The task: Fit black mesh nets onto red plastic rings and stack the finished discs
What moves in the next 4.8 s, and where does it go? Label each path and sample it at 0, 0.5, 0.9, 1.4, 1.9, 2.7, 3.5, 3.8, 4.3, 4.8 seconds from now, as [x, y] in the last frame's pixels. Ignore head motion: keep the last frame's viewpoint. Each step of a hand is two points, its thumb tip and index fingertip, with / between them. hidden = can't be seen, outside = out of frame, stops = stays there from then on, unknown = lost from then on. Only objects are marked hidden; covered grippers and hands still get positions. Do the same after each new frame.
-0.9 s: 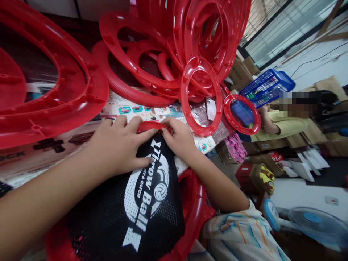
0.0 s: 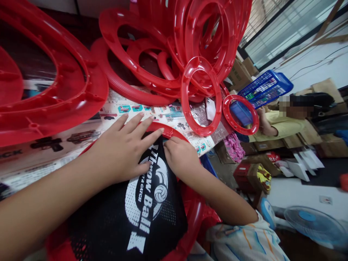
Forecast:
black mesh net with white Throw Ball logo: [130, 203] [125, 203] [125, 203] [125, 200] [125, 199] [124, 200] [123, 199] [122, 198] [117, 199] [119, 198]
large red plastic ring: [126, 206] [120, 206] [120, 208] [119, 204] [120, 204] [119, 204] [118, 203] [116, 203] stops
left hand: [149, 158]/[159, 129] [152, 153]/[156, 129] [154, 142]/[154, 122] [149, 141]/[155, 125] [148, 142]/[154, 130] [150, 144]/[155, 131] [149, 144]/[155, 130] [146, 143]/[152, 129] [142, 146]/[153, 126] [144, 147]/[160, 135]
right hand: [166, 145]/[164, 149] [162, 151]/[160, 151] [155, 151]/[157, 152] [160, 138]/[165, 124] [165, 129]/[167, 115] [168, 136]/[166, 122] [168, 132]/[172, 122] [172, 139]/[173, 143] [156, 148]/[162, 141] [167, 133]/[172, 122]

